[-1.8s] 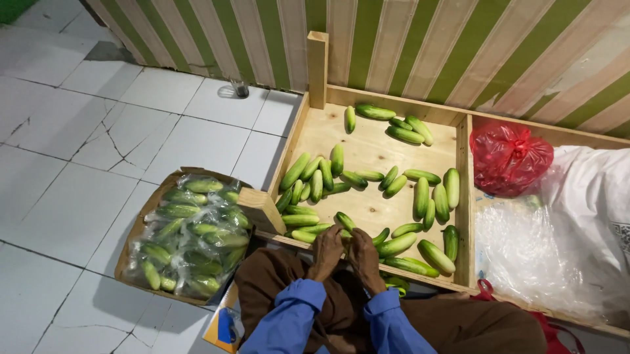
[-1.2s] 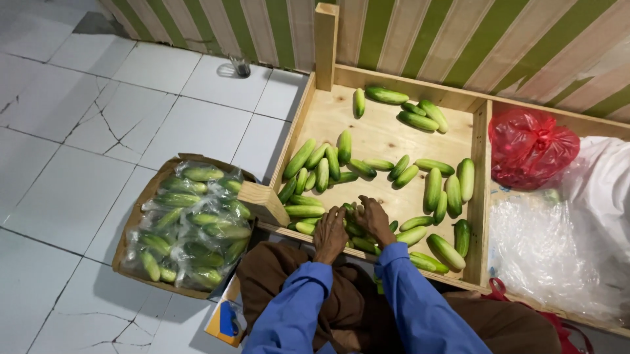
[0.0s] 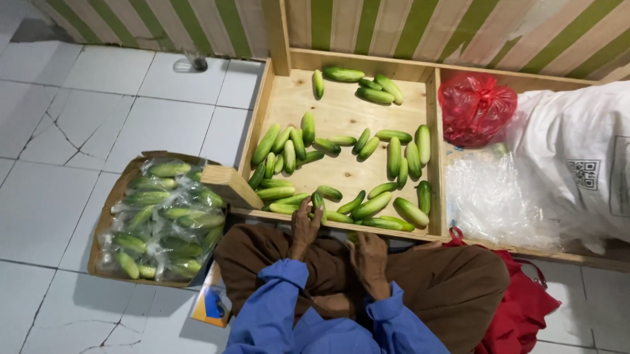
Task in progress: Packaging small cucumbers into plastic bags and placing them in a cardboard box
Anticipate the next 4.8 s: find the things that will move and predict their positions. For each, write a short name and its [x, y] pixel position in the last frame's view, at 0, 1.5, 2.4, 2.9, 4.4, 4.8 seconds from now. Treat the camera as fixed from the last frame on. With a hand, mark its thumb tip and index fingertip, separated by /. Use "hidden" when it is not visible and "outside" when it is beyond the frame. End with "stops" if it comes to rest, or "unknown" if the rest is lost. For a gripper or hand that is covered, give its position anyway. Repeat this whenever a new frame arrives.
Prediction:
small dark green cucumber: [317, 204] hidden hidden hidden [362, 207] [410, 195]
neon yellow-green cloth: [353, 238] [372, 253] [389, 267] [369, 246] stops
left hand: [320, 207]/[315, 201] [365, 242]/[365, 224] [371, 246]/[376, 243] [363, 244]/[363, 233] [357, 204]/[362, 209] [423, 197]/[417, 194]
right hand: [346, 242]/[355, 234] [375, 271]/[383, 250] [394, 284]/[401, 265] [370, 257]/[398, 243] [372, 247]/[370, 239] [426, 223]/[427, 218]

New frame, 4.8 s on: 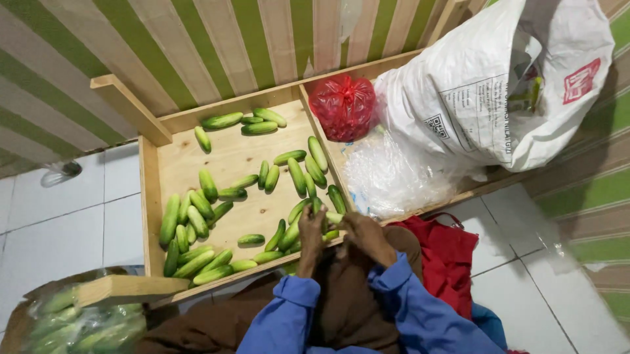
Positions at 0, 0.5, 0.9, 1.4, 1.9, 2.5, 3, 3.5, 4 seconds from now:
small dark green cucumber: [316, 207] [349, 202] [351, 209] [299, 209] [261, 235] [291, 224] [291, 234] [281, 245] [273, 248]
small clear plastic bag: hidden hidden [380, 180] [309, 193] [249, 213] [261, 234] [256, 236] [256, 250] [254, 262]
left hand: [324, 206]/[321, 205] [357, 197]/[353, 199] [356, 196]/[354, 197] [291, 194]/[295, 191] [248, 229]/[254, 215] [253, 248]/[263, 241] [262, 265]/[253, 261] [246, 262]/[246, 260] [240, 267]/[240, 263]
right hand: [341, 225]/[341, 220] [376, 201]/[381, 196] [385, 187]/[380, 180] [328, 229]/[316, 220] [267, 248]/[263, 233] [277, 231]/[281, 232] [276, 246]/[284, 236] [270, 254]/[272, 245] [259, 256]/[268, 241]

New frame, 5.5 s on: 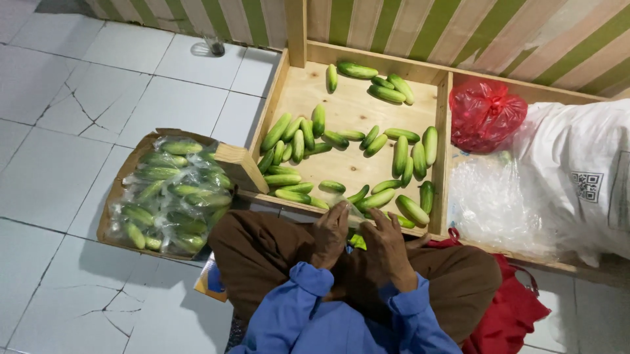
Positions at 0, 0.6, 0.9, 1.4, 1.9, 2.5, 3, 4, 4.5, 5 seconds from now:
small dark green cucumber: hidden [367, 212] [368, 226] [368, 220] [368, 256] [363, 256] [359, 256] [364, 258] [352, 253] [358, 196]
small clear plastic bag: [354, 213] [370, 208] [371, 220] [369, 218] [371, 249] [379, 230] [364, 250] [364, 250] [353, 248] [358, 196]
left hand: [347, 209]/[348, 205] [359, 199]/[358, 196] [357, 202]/[360, 201] [366, 205]/[361, 204] [363, 206]/[361, 206] [377, 227]/[377, 225] [375, 238]/[371, 222] [371, 227]/[372, 229] [368, 231]/[372, 229] [347, 215]/[356, 213]
right hand: [358, 230]/[362, 227] [388, 205]/[399, 190] [392, 209]/[397, 205] [384, 224]/[387, 217] [382, 232]/[387, 213] [387, 226]/[389, 222] [381, 244]/[378, 222] [379, 231]/[377, 214] [371, 227]/[374, 223] [384, 265]/[384, 249]

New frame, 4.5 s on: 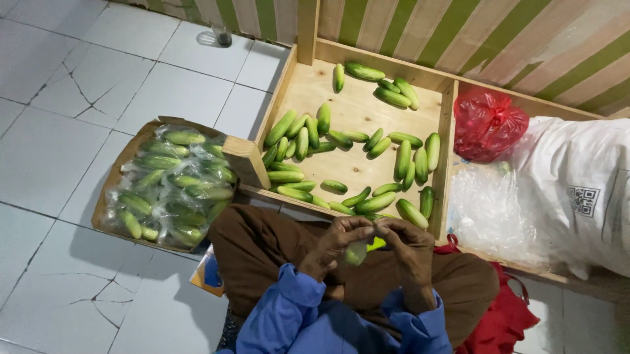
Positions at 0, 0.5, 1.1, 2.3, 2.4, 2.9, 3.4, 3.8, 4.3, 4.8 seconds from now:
small dark green cucumber: [355, 253] [360, 197] hidden [340, 186] [358, 179] [354, 239] [355, 239] [355, 242] [354, 240] [353, 237]
small clear plastic bag: [357, 248] [360, 197] [347, 221] [355, 190] [362, 184] [352, 226] stops
left hand: [372, 231]/[376, 230] [350, 215]/[358, 213] [344, 236]/[348, 238] [362, 201]/[361, 189] [367, 209]/[365, 191] [345, 210]/[349, 207] [343, 212]/[343, 206] [345, 213]/[345, 206] [345, 216]/[343, 209] [340, 215]/[340, 209]
right hand: [377, 228]/[380, 224] [381, 266]/[383, 250] [356, 253]/[354, 251] [360, 220]/[358, 215] [359, 220]/[356, 215] [354, 213]/[353, 208] [347, 208]/[357, 202] [349, 224]/[349, 215] [347, 214]/[350, 212] [345, 221]/[344, 215]

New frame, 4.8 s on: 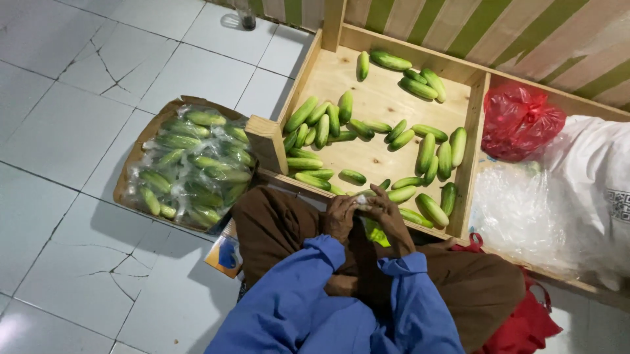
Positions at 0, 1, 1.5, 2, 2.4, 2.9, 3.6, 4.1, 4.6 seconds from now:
small dark green cucumber: [370, 226] hidden hidden hidden [320, 201] [225, 183] hidden hidden hidden
small clear plastic bag: [366, 214] [350, 204] [351, 201] [349, 196] [317, 195] [215, 179] [161, 154] stops
left hand: [357, 203]/[358, 197] [343, 197]/[343, 202] [349, 202]/[347, 194] [339, 196]/[340, 199] [307, 190]/[310, 192] [192, 172]/[195, 170] [140, 152]/[146, 154] [139, 153]/[139, 154] [133, 156]/[140, 159]
right hand: [363, 208]/[362, 203] [352, 208]/[351, 196] [354, 201]/[357, 198] [355, 197]/[355, 185] [325, 191]/[325, 174] [232, 201]/[236, 166] [217, 200]/[230, 182] [210, 198]/[212, 186] [201, 205]/[208, 185]

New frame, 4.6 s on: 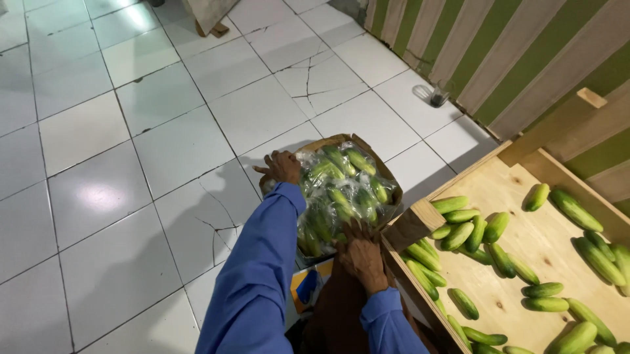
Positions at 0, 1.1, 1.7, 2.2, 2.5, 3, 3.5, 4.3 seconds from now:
small clear plastic bag: [311, 171] [331, 175] stops
plump pale green cucumber: outside outside outside outside outside outside [452, 353] outside
left hand: [291, 159]/[294, 163] [444, 299]/[451, 300] outside/[490, 347] outside/[495, 347] outside/[515, 353] outside [447, 337]/[453, 331] outside
right hand: [328, 241]/[342, 227] [433, 321]/[444, 298] outside outside outside outside outside outside

